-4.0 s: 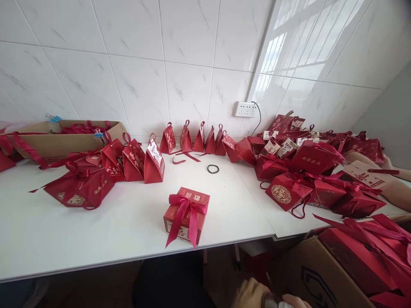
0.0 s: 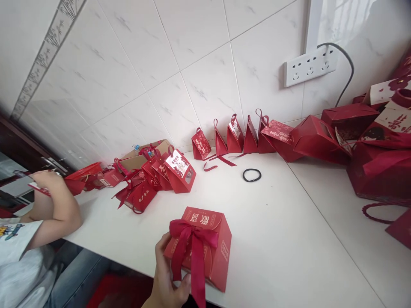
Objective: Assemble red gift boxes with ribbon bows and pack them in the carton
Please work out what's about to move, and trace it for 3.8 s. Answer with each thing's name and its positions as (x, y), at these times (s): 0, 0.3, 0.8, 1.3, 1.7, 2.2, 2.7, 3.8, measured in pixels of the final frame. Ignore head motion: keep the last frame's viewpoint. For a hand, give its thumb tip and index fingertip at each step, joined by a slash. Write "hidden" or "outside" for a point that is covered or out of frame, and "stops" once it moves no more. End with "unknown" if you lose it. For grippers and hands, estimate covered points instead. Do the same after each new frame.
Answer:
square red gift box with ribbon bow: (200, 246) (201, 245) (203, 248) (208, 263) (213, 217) (223, 175) (204, 182) (207, 181)
left hand: (186, 268)/(170, 233) (149, 255)/(162, 233) (179, 222)/(174, 238) (179, 234)/(175, 252) (184, 190)/(182, 204) (195, 180)/(199, 166) (166, 179)/(186, 174) (184, 176)/(187, 178)

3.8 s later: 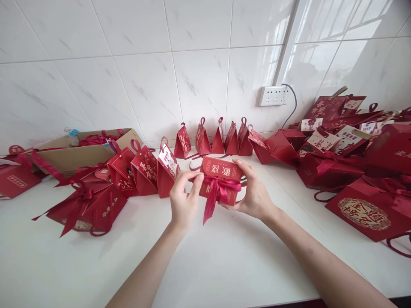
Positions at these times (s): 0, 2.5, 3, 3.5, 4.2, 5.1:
triangular red gift box with white card and window: (168, 172) (168, 172) (168, 169) (205, 180) (217, 184) (230, 183)
left hand: (202, 175)/(203, 178) (222, 203)/(219, 208) (180, 174)/(160, 165) (191, 176)/(192, 172) (202, 181)/(209, 178) (207, 198)/(223, 180)

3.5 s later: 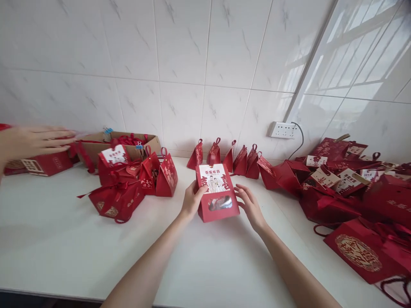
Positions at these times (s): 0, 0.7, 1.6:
triangular red gift box with white card and window: (216, 192) (228, 198) (241, 199)
left hand: (208, 185)/(207, 183) (217, 192)/(221, 191) (224, 205)/(236, 194)
right hand: (238, 188)/(232, 187) (236, 188)/(231, 194) (247, 184)/(237, 192)

